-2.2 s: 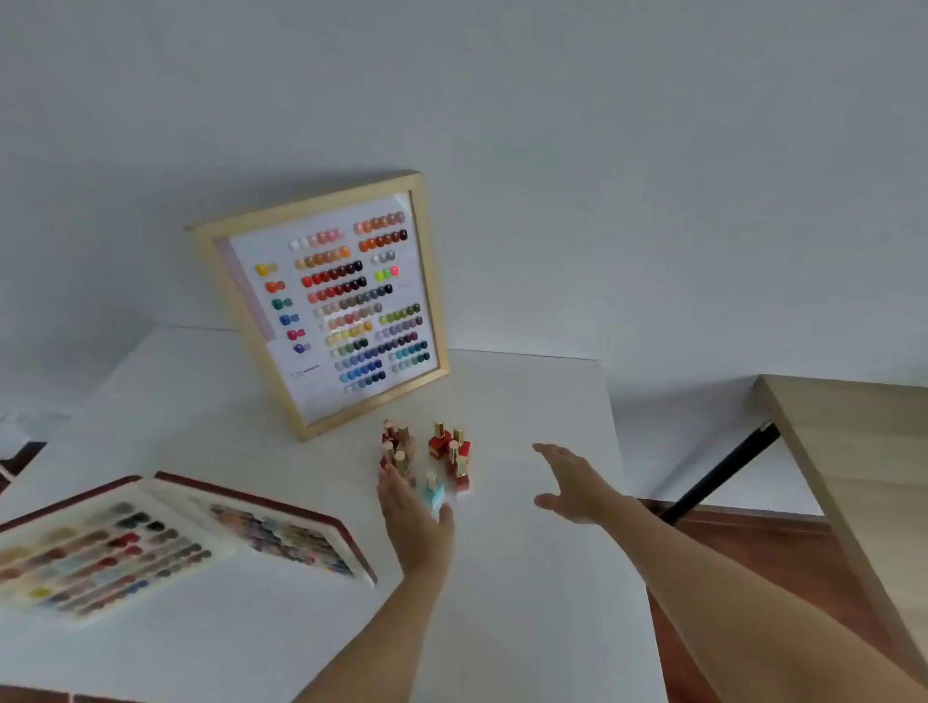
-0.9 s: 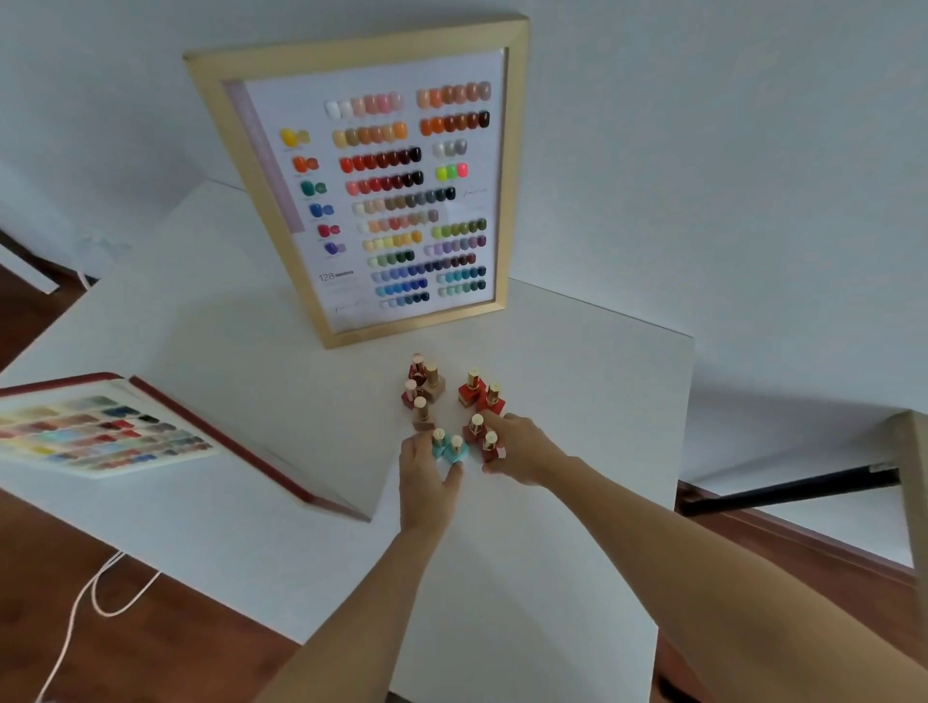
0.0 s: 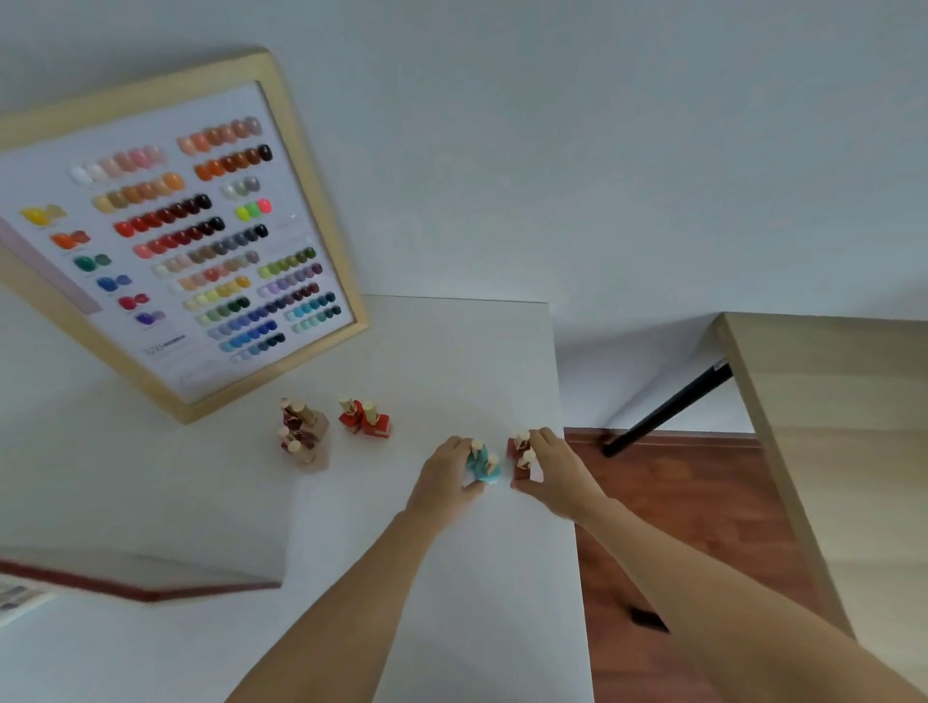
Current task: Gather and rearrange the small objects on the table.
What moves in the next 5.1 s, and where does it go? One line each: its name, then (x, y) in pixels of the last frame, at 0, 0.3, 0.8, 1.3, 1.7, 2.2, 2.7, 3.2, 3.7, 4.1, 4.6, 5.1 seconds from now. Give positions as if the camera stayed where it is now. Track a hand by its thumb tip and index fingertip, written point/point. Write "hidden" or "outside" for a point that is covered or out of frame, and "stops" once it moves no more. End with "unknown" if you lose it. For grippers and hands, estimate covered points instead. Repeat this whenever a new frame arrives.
pair of bright red nail polish bottles: (364, 419) (364, 419) (364, 419) (364, 419) (363, 419) (375, 426) (496, 395) (518, 416) stops
dark red nail polish bottle: (289, 439) (289, 439) (289, 439) (289, 439) (291, 441) (330, 452) (391, 436) (468, 418) (477, 424) stops
beige nail polish bottle: (306, 455) (306, 455) (306, 455) (306, 455) (305, 455) (316, 473) (381, 453) (465, 431) (483, 434) (476, 437) hidden hidden
dark red nail polish bottle: (291, 416) (291, 416) (291, 416) (291, 416) (291, 416) (291, 416) (291, 416) (291, 416) (291, 416) (291, 416) (292, 417) (315, 431)
beige nail polish bottle: (312, 422) (312, 422) (312, 422) (312, 422) (312, 422) (312, 422) (312, 422) (312, 422) (312, 422) (312, 422) (309, 415) (362, 434)
left hand: (485, 480)/(479, 451) (488, 485)/(489, 448) (401, 480)/(393, 448) (325, 484)/(270, 444) (316, 458)/(289, 432) (345, 472)/(324, 449) (407, 465)/(392, 438) (455, 438)/(462, 410) (460, 442)/(471, 413) (307, 433)/(301, 425) (283, 411)/(279, 394) (294, 425)/(289, 417)
right hand: (512, 482)/(522, 447) (511, 489)/(521, 444) (528, 420)/(502, 381) (394, 450)/(371, 386) (362, 444)/(339, 399) (373, 447)/(365, 424) (497, 421)/(489, 397) (523, 438)/(508, 410) (539, 425)/(503, 405) (445, 369)/(434, 359) (301, 412)/(294, 395) (361, 413)/(359, 410)

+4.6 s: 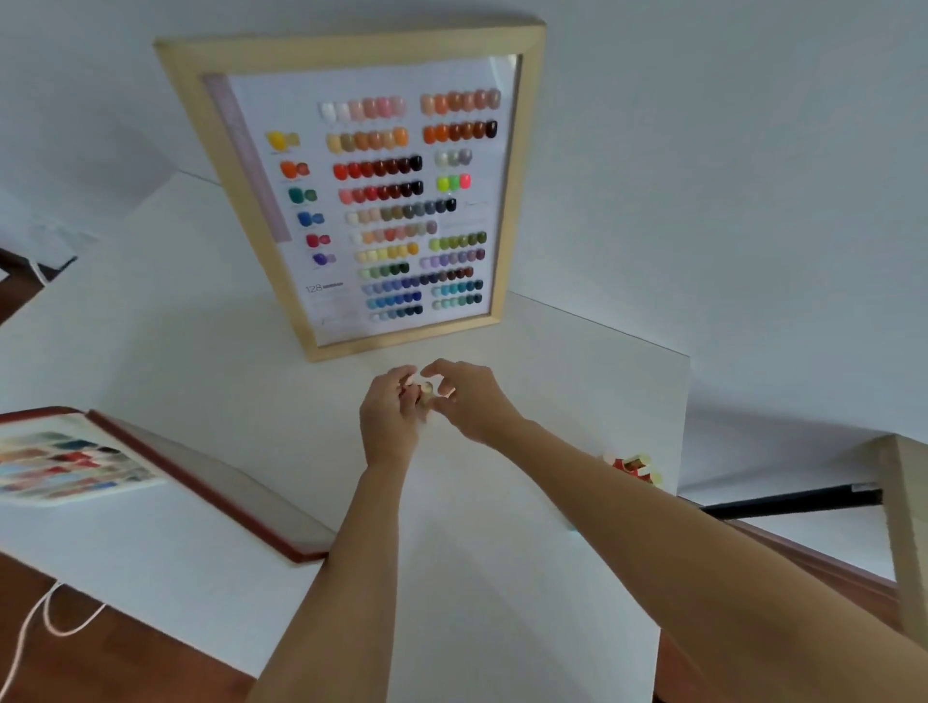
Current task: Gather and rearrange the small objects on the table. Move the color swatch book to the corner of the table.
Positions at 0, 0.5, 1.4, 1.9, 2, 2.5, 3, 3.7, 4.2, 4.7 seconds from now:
dark red nail polish bottle: (409, 393) (429, 415) (544, 513) (538, 507) stops
beige nail polish bottle: (426, 397) (470, 433) (562, 509) stops
color swatch book with red cover: (128, 455) (128, 455) (128, 455) (128, 455) (128, 455) (128, 455) (148, 461) (139, 394) (42, 278) (47, 242)
left hand: (408, 386)/(409, 368) (418, 405)/(413, 395) (543, 510)/(552, 495) (516, 519)/(512, 471) (495, 533)/(490, 484) (46, 682)/(46, 638) outside outside outside outside
right hand: (430, 396)/(426, 376) (485, 417)/(481, 411) (585, 505)/(571, 497) (571, 489)/(559, 469) (556, 486)/(541, 469) (303, 619)/(329, 542) (260, 576)/(267, 534) (240, 428)/(235, 418) (101, 274)/(87, 270) (83, 226)/(70, 221)

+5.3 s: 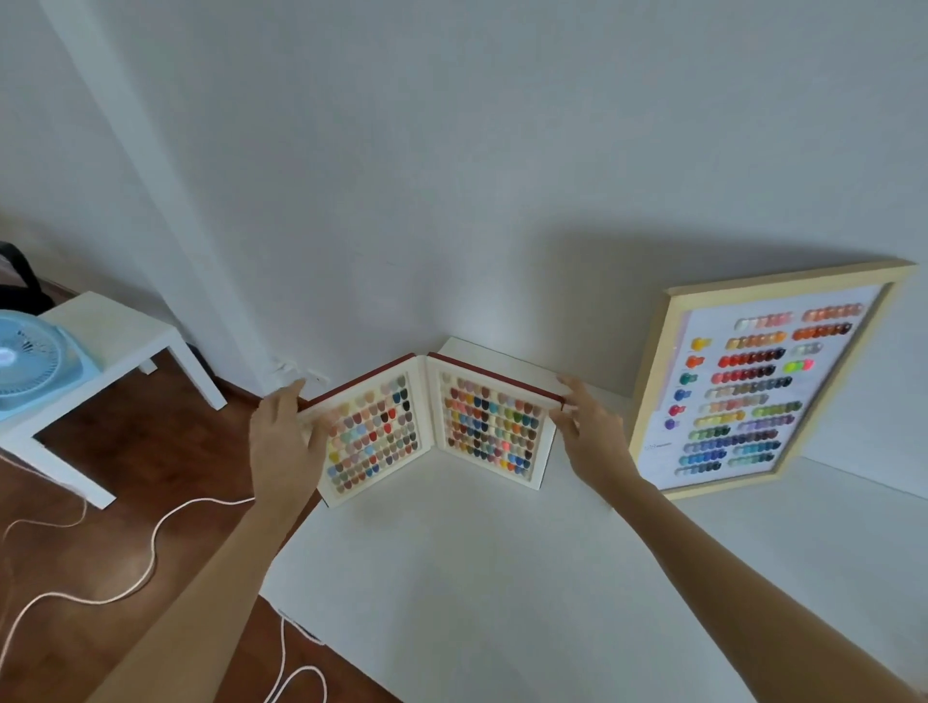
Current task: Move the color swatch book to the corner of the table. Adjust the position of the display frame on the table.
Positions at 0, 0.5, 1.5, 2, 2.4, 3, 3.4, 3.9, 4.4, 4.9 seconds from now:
wooden frame with nail color chart: (751, 386) (751, 386) (736, 387) (735, 384) (749, 380) (751, 366) stops
left hand: (327, 416)/(301, 387) (554, 392)/(535, 356) (666, 403)/(643, 362) (654, 387)/(639, 356) (654, 362)/(647, 346) (661, 346)/(655, 328) (662, 349)/(654, 330) (665, 354)/(656, 325) (666, 367)/(657, 331) (667, 373)/(660, 334)
right hand: (550, 408)/(553, 381) (720, 455)/(720, 430) (842, 397)/(855, 393) (847, 404)/(848, 403) (869, 424)/(872, 419) (870, 411)/(872, 404) (869, 414)/(874, 407) (877, 416)/(881, 405) (876, 423)/(886, 407) (893, 433)/(916, 422)

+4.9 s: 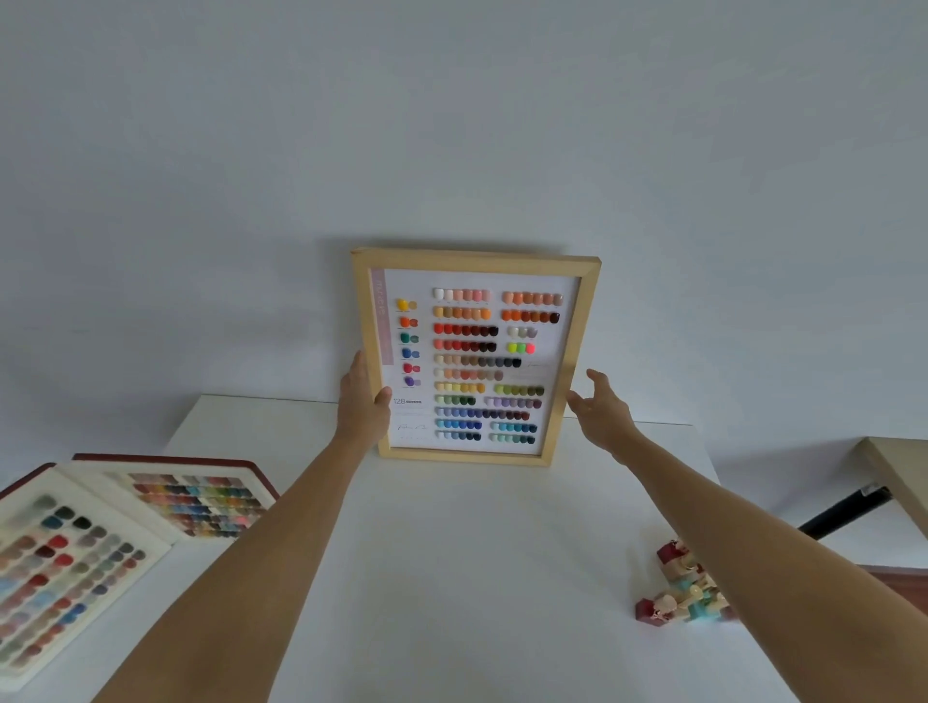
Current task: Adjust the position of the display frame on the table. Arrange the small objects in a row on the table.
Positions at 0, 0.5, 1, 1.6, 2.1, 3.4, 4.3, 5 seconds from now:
pair of bright red nail polish bottles: hidden (710, 553) (710, 553) (710, 553) (708, 549) (711, 536) (702, 471) (691, 425)
dark red nail polish bottle: (670, 552) (670, 552) (670, 552) (670, 552) (675, 544) (645, 575) (651, 471) (668, 419)
dark red nail polish bottle: (648, 610) (648, 610) (648, 610) (648, 610) (648, 610) (652, 610) (656, 483) (668, 431)
left hand: (387, 388)/(372, 350) (435, 417)/(417, 380) (590, 531)/(585, 501) (674, 546)/(683, 527) (677, 540)/(696, 531) (660, 642)/(646, 557) (664, 494)/(652, 470) (673, 440)/(666, 428)
right hand: (570, 390)/(589, 373) (624, 428)/(626, 422) (773, 525)/(755, 518) (739, 563)/(716, 522) (721, 555)/(691, 525) (714, 548)/(709, 529) (696, 484)/(695, 468) (690, 441)/(689, 425)

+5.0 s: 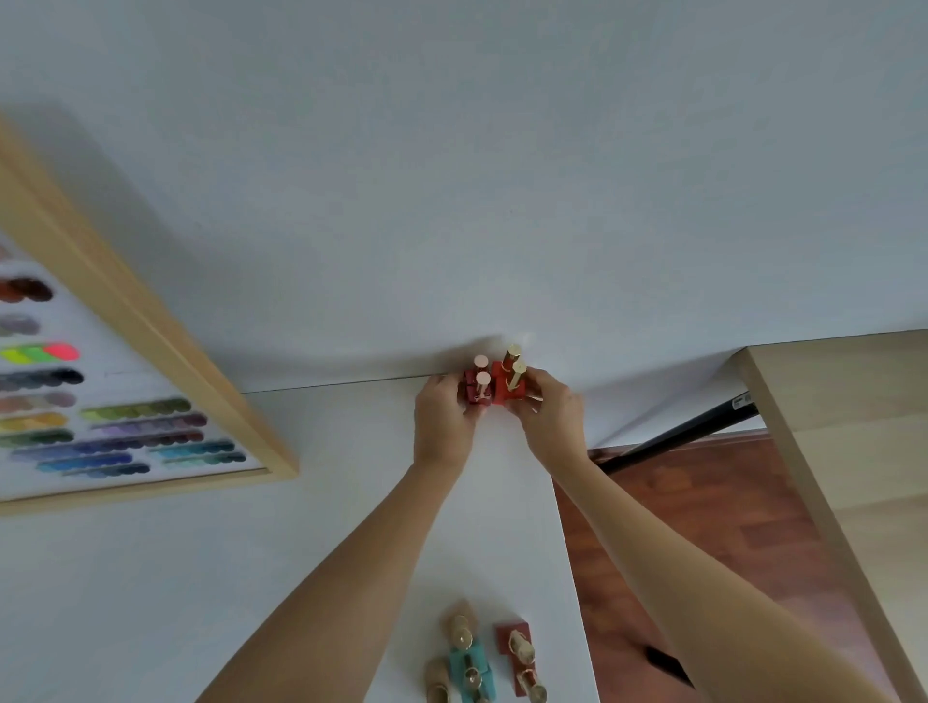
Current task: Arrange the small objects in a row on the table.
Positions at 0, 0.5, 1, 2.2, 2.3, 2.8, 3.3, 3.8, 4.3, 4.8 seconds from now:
pair of dusty pink nail polish bottles: (521, 658) (521, 658) (521, 658) (534, 666) (533, 666) (535, 669) (532, 647) (524, 665) (512, 643) (453, 481)
beige nail polish bottle: (461, 628) (461, 628) (461, 628) (415, 662) (416, 667) (413, 670) (412, 676) (411, 668) (395, 647) (390, 490)
beige nail polish bottle: (439, 681) (439, 681) (439, 681) (434, 697) (433, 702) (408, 702) outside (414, 694) (403, 671) (396, 507)
left hand: (485, 402)/(477, 384) (486, 394)/(480, 397) (414, 539)/(427, 505) outside/(438, 654) outside/(435, 652) outside/(404, 639) outside/(386, 653) outside/(421, 653) (415, 680)/(408, 635) (402, 521)/(395, 493)
right hand: (509, 400)/(511, 374) (522, 393)/(513, 392) (570, 528)/(537, 491) outside/(518, 660) outside/(516, 662) outside/(545, 654) (519, 698)/(528, 625) (521, 702)/(512, 645) (521, 645)/(508, 628) (460, 472)/(448, 467)

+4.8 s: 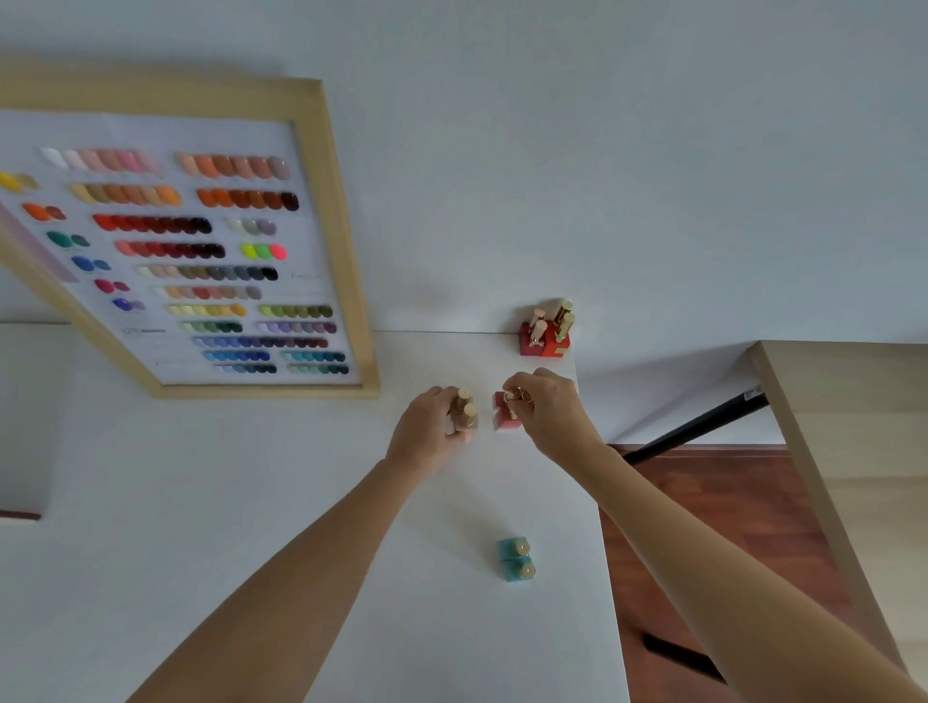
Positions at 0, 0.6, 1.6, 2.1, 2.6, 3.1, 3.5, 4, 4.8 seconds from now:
pair of turquoise nail polish bottles: (516, 558) (516, 558) (516, 558) (516, 558) (516, 558) (516, 558) (512, 546) (462, 366) (463, 336)
pair of dusty pink nail polish bottles: (508, 409) (503, 370) (503, 343) (517, 335) stops
beige nail polish bottle: (463, 403) (473, 358) (479, 331) (494, 321) stops
beige nail polish bottle: (465, 417) (475, 374) (481, 349) (495, 338) stops
left hand: (467, 432)/(461, 411) (489, 398)/(464, 347) (493, 379)/(462, 346) (502, 354)/(486, 346) (495, 362)/(479, 350) (509, 590)/(518, 513) (512, 565)/(507, 528) (472, 385)/(453, 356) (468, 356)/(458, 340)
right hand: (519, 394)/(508, 392) (504, 380)/(505, 341) (551, 360)/(564, 333) (555, 354)/(550, 351) (554, 361)/(552, 353) (549, 461)/(551, 430) (534, 480)/(544, 444) (535, 480)/(542, 448) (540, 468)/(545, 440)

